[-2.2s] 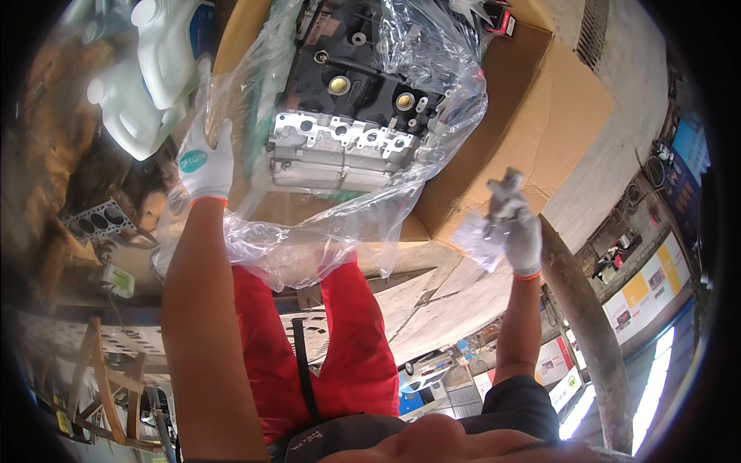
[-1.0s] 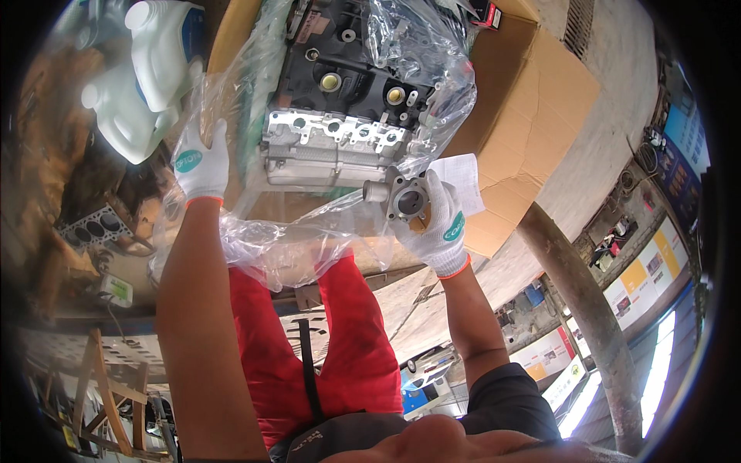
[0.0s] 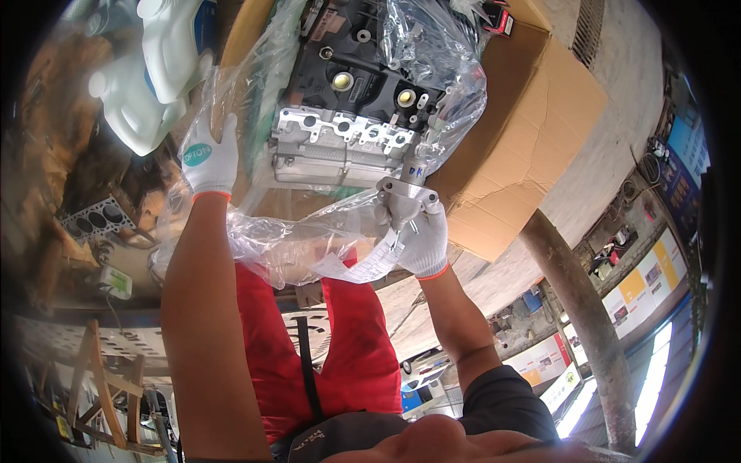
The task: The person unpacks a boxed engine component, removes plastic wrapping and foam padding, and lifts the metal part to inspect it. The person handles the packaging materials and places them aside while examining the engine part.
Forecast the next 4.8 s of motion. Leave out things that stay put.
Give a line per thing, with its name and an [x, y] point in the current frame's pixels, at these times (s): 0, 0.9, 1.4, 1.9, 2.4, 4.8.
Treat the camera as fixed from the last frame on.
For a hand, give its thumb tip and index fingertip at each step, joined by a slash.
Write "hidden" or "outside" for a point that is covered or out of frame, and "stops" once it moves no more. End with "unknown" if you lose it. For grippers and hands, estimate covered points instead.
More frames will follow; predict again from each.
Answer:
small metal thermostat housing: [405, 198] [367, 127] [436, 133] [432, 130] [432, 117] [428, 116]
white printed paper slip: [365, 264] [346, 192] [405, 171] [397, 173] [403, 165] [366, 143]
clear plastic wrapping bag: [315, 222] [307, 230] [318, 224] [318, 225] [319, 227] [283, 211]
left hand: [230, 117]/[207, 110] [229, 117]/[206, 110] [228, 117]/[207, 110] [230, 117]/[207, 110] [230, 118]/[209, 112] [226, 108]/[175, 111]
right hand: [433, 193]/[384, 183] [360, 150]/[391, 110] [429, 141]/[457, 119] [424, 141]/[449, 118] [424, 129]/[448, 107] [413, 183]/[422, 158]

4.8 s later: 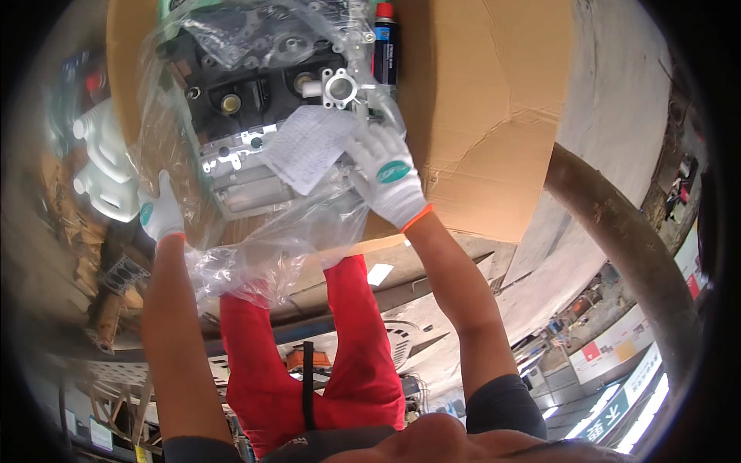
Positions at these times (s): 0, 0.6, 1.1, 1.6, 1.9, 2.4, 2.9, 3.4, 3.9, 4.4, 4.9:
small metal thermostat housing: [335, 89] [332, 89] [329, 89] [329, 91] [328, 90] [332, 90] [332, 90] [332, 90] [307, 88] [248, 200] [246, 109]
white printed paper slip: [308, 146] [287, 129] stops
large cardboard box: [301, 116] [301, 116] [301, 116] [301, 116] [301, 116] [301, 116] [301, 116] [301, 116] [294, 103] [280, 103] [274, 103]
left hand: [164, 170]/[138, 183] [160, 170]/[131, 181] [163, 174]/[143, 185] [161, 175]/[139, 182] [161, 175]/[136, 182] [164, 175]/[151, 181] [167, 173]/[148, 179] [294, 146]/[284, 102] [318, 105]/[289, 81] [270, 205]/[237, 187] [271, 114]/[242, 101]
right hand: [357, 171]/[346, 139] [341, 121]/[352, 81] [338, 101]/[332, 71] [337, 103]/[338, 69] [341, 103]/[340, 68] [361, 109]/[378, 63] [398, 183]/[410, 155] [414, 176]/[447, 137] [405, 167]/[435, 137] [411, 169]/[437, 141] [419, 168]/[444, 139]

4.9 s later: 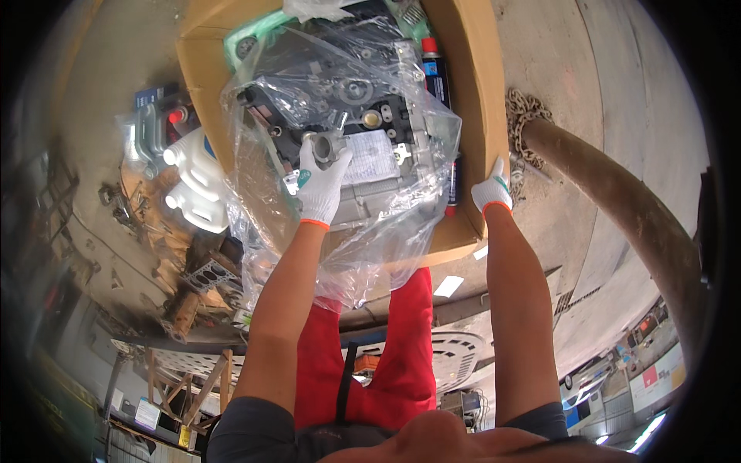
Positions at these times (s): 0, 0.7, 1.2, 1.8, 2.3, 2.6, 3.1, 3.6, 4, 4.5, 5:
small metal thermostat housing: [324, 146] [255, 49] [328, 216] [364, 227] stops
white printed paper slip: [365, 157] [365, 157] [365, 157] [365, 157] [357, 156] [450, 188] [468, 327] hidden hidden hidden hidden
clear plastic wrapping bag: [347, 243] [347, 243] [347, 243] [347, 243] [347, 243] [347, 243] [340, 270] [349, 270] [361, 270] stops
large cardboard box: [347, 133] [347, 132] [347, 132] [359, 146] stops
left hand: [345, 149]/[319, 136] [281, 46]/[259, 48] [346, 223]/[319, 202] [367, 236]/[358, 217] [352, 243]/[338, 222] [324, 235]/[313, 227] [309, 227]/[315, 222] [312, 218]/[317, 212] [314, 211]/[324, 211] [309, 216]/[317, 209] [311, 217]/[318, 212]
right hand: [480, 187]/[502, 158] [478, 190]/[500, 161] [478, 188]/[499, 160] [484, 179]/[509, 155] [387, 149]/[378, 130] [475, 203]/[481, 191] [483, 254]/[483, 236] [423, 172]/[441, 159] [451, 181]/[453, 184] [448, 197]/[448, 194] [437, 208]/[447, 195]

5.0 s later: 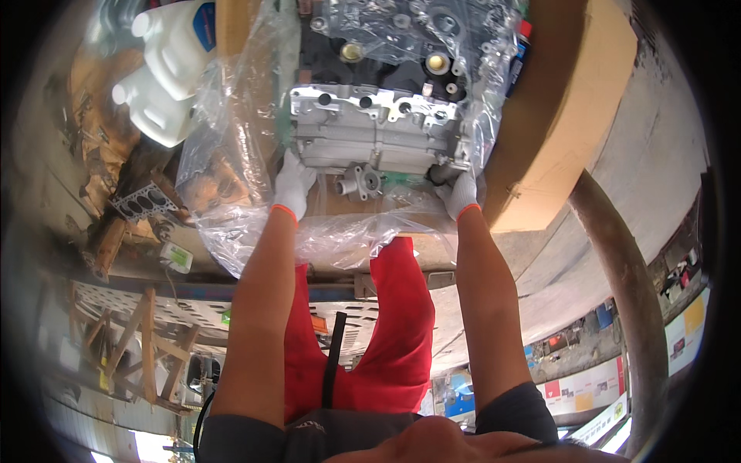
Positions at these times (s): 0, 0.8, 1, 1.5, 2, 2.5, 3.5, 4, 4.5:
black and silver engine block: [391, 65] [393, 61] [394, 62] [393, 61] [386, 58] [391, 60] [396, 62] [399, 31] [340, 38]
clear plastic wrapping bag: [342, 234] [342, 234] [342, 234] [342, 234] [342, 234] [342, 234] [342, 234] [342, 234] [281, 254]
large cardboard box: [402, 93] [402, 93] [402, 93] [402, 93] [402, 93] [402, 93] [402, 93] [407, 73] [375, 67]
left hand: [293, 149]/[299, 145] [284, 154]/[301, 145] [285, 155]/[300, 142] [290, 146]/[300, 133] [288, 147]/[295, 132] [293, 140]/[306, 127] [303, 137]/[321, 120] [268, 149]/[304, 140] [253, 132]/[287, 127]
right hand: [434, 179]/[444, 169] [446, 170]/[438, 164] [444, 169]/[440, 159] [449, 164]/[439, 157] [450, 163]/[441, 156] [442, 163]/[438, 155] [453, 167]/[440, 159] [491, 195]/[480, 189] [534, 194]/[505, 182]

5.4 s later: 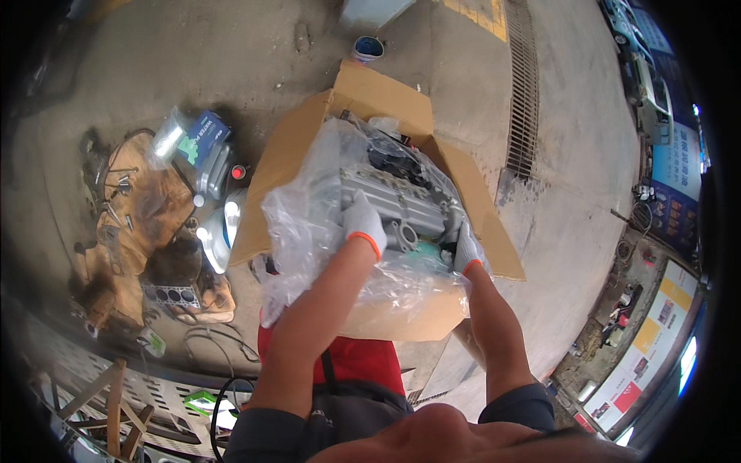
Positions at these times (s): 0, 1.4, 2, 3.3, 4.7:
black and silver engine block: [396, 188] [407, 190] [413, 181] [417, 151] [419, 159]
clear plastic wrapping bag: [347, 265] [366, 268] [380, 250] [400, 216] [396, 231]
large cardboard box: [380, 208] [390, 238] [392, 232] [393, 213] [408, 205]
left hand: [357, 189]/[366, 202] [428, 250]/[402, 265] [435, 255]/[412, 269] [447, 228]/[434, 243] [429, 257]/[417, 271]
right hand: [467, 213]/[453, 218] [453, 201]/[452, 214] [454, 185]/[453, 181] [458, 155]/[473, 165] [452, 189]/[467, 179]

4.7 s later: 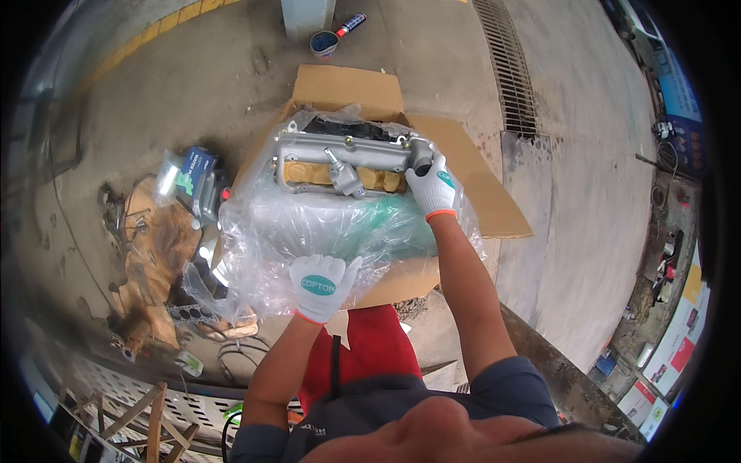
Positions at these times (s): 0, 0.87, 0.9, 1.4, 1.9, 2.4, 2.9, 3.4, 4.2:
clear plastic wrapping bag: [318, 240] [314, 240] [314, 240] [311, 244] [315, 232] [314, 229] [313, 227] [301, 217] [291, 212]
large cardboard box: [362, 197] [362, 182] [361, 182] [366, 185] [370, 178] [369, 175] [369, 194] [361, 223] [352, 229]
left hand: [356, 263]/[337, 280] [354, 253]/[340, 265] [355, 251]/[341, 260] [350, 226]/[327, 219] [361, 257]/[353, 215] [357, 262]/[354, 216] [360, 247]/[346, 216] [367, 215]/[348, 200] [367, 213]/[346, 201]
right hand: [411, 172]/[435, 156] [413, 186]/[434, 154] [412, 186]/[433, 154] [411, 191]/[431, 157] [410, 194]/[426, 159] [408, 191]/[421, 157] [409, 182]/[421, 150] [407, 162]/[415, 145] [403, 130]/[418, 126]

